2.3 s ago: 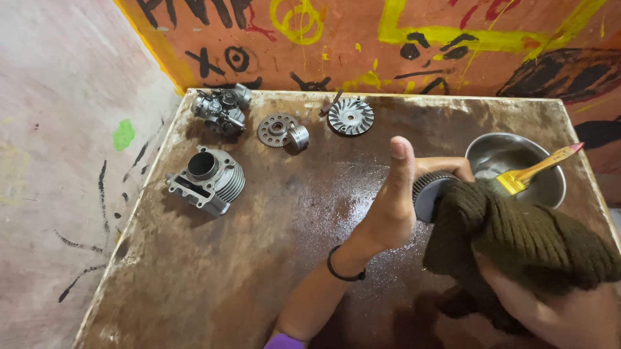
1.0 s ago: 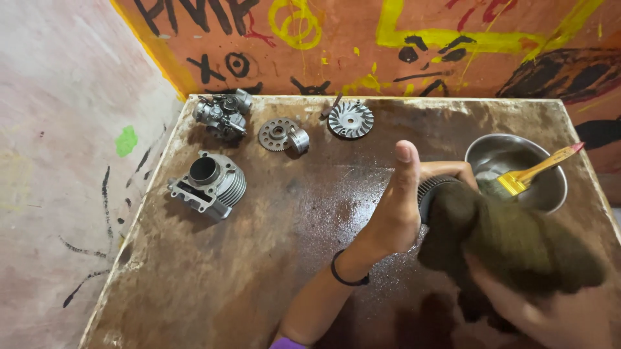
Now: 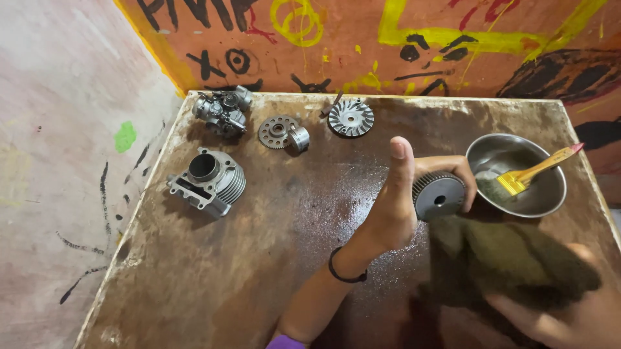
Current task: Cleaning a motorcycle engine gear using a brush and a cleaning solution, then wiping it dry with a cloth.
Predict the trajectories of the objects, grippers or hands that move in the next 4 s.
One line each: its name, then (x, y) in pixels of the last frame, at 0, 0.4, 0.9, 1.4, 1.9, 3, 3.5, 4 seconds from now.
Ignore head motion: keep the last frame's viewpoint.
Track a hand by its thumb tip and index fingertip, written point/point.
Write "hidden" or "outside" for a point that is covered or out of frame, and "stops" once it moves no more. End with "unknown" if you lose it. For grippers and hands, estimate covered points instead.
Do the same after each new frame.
round steel gear: (439, 198) (448, 199) (446, 200) (446, 200) (449, 194) (441, 200) (446, 205) (460, 202)
dark olive knitted cloth: (505, 264) (514, 263) (525, 248) (518, 249) (506, 252) (515, 248) (521, 252) (512, 270)
left hand: (392, 146)/(456, 216) (403, 146)/(463, 212) (404, 149)/(476, 192) (419, 155)/(486, 182) (410, 147)/(470, 200) (403, 151)/(474, 188) (418, 156)/(485, 185) (425, 152)/(477, 219)
right hand: (481, 288)/(477, 244) (495, 280)/(494, 232) (496, 257)/(493, 220) (497, 262)/(495, 224) (484, 267)/(487, 227) (497, 272)/(483, 243) (497, 274)/(493, 227) (513, 295)/(502, 246)

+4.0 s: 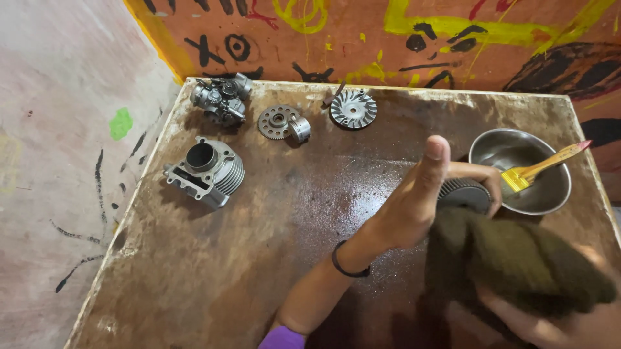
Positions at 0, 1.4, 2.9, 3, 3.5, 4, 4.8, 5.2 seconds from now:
round steel gear: (463, 197) (445, 188) (449, 190) (444, 187) (448, 190) (441, 185) (443, 188) (445, 190)
dark olive knitted cloth: (511, 264) (520, 231) (495, 252) (508, 248) (525, 240) (507, 242) (487, 256) (494, 253)
left hand: (427, 144)/(479, 213) (405, 131)/(475, 183) (409, 131)/(466, 206) (405, 129)/(462, 204) (409, 133)/(479, 176) (403, 128)/(464, 198) (399, 127)/(459, 205) (405, 128)/(465, 202)
right hand: (512, 289)/(503, 240) (489, 250)/(494, 211) (484, 280)/(481, 240) (488, 270)/(491, 229) (497, 252)/(506, 206) (481, 264)/(487, 222) (467, 285)/(462, 241) (472, 282)/(470, 242)

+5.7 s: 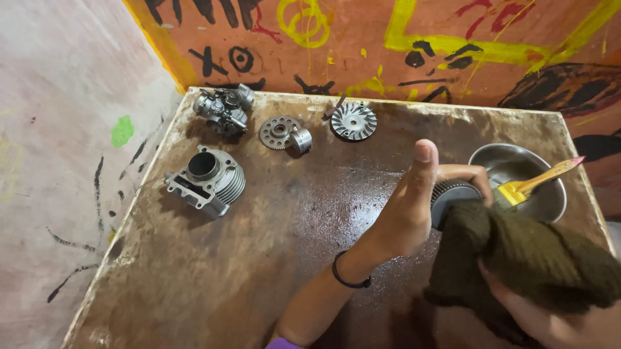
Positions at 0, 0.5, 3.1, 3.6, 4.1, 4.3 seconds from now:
dark olive knitted cloth: (514, 264) (508, 270) hidden (508, 265) (517, 254) (521, 253)
left hand: (419, 145)/(473, 211) (413, 146)/(466, 220) (425, 155)/(474, 226) (415, 151)/(472, 213) (416, 153)/(477, 190) (436, 159)/(493, 189)

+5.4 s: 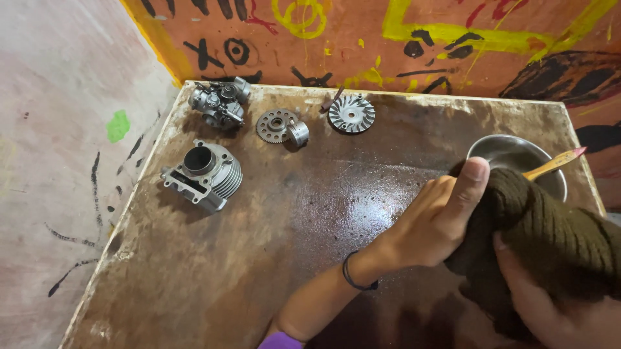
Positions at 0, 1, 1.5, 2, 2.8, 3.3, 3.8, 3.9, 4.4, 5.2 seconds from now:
dark olive knitted cloth: (529, 238) (537, 218) (527, 240) (497, 258) (514, 266) (520, 262) (521, 256) (512, 260) (504, 266) (507, 263)
left hand: (471, 163)/(455, 208) (480, 166)/(455, 214) (457, 150)/(489, 200) (410, 136)/(466, 211) (424, 137)/(470, 214) (422, 136)/(472, 207) (424, 137)/(482, 202) (426, 138)/(478, 207) (416, 134)/(466, 214) (422, 140)/(464, 219)
right hand: (503, 256)/(503, 219) (512, 229)/(529, 190) (499, 264)/(480, 230) (484, 285)/(468, 251) (504, 290)/(469, 263) (491, 282)/(487, 239) (493, 286)/(472, 254) (485, 294)/(462, 260) (479, 293)/(466, 254) (477, 290)/(468, 254)

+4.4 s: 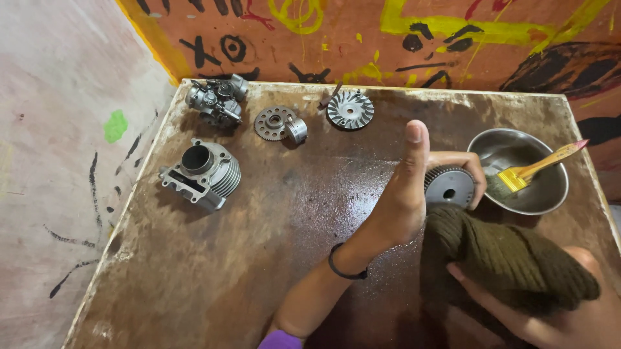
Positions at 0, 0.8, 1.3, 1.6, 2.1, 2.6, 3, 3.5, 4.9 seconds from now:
round steel gear: (449, 190) (454, 193) (452, 192) (457, 193) (455, 195) (452, 193) (460, 195) (455, 196) (459, 199)
dark olive knitted cloth: (502, 260) (504, 257) (515, 259) (502, 254) (509, 260) (507, 262) (506, 253) (508, 262) (514, 263)
left hand: (411, 128)/(463, 209) (417, 134)/(461, 214) (413, 135)/(465, 208) (423, 135)/(467, 214) (422, 134)/(470, 210) (418, 135)/(464, 209) (427, 139)/(481, 208) (419, 138)/(467, 213) (424, 143)/(473, 217)
right hand: (477, 288)/(464, 249) (475, 285)/(465, 249) (475, 278)/(470, 238) (473, 278)/(473, 240) (490, 269)/(476, 235) (492, 282)/(473, 249) (487, 280)/(468, 250) (493, 286)/(465, 260) (495, 283)/(464, 259)

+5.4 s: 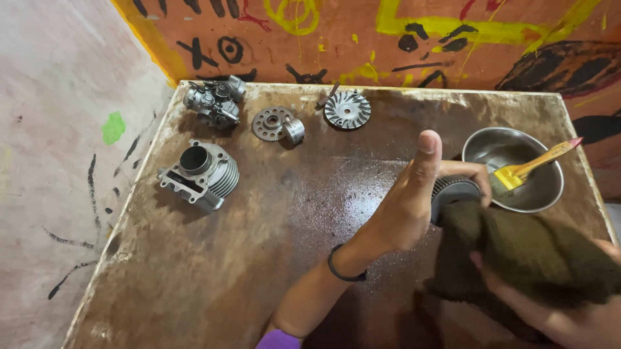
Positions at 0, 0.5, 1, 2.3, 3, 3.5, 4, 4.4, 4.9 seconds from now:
round steel gear: (455, 199) (453, 200) (458, 203) (468, 207) (468, 200) (465, 200) (461, 174) (444, 170) (435, 173)
dark olive knitted cloth: (518, 260) (520, 262) (530, 256) (525, 267) (521, 255) (511, 262) (515, 242) (504, 233) (506, 238)
left hand: (420, 139)/(472, 210) (417, 145)/(472, 200) (428, 146)/(487, 202) (440, 150)/(483, 220) (442, 148)/(499, 203) (436, 145)/(486, 209) (457, 146)/(464, 159) (429, 129)/(460, 170) (454, 142)/(480, 177)
right hand: (509, 280)/(473, 253) (500, 285)/(467, 259) (515, 276)/(489, 254) (514, 283)/(497, 251) (519, 269)/(491, 243) (501, 284)/(468, 258) (468, 254)/(483, 211) (455, 238)/(483, 193) (458, 237)/(473, 204)

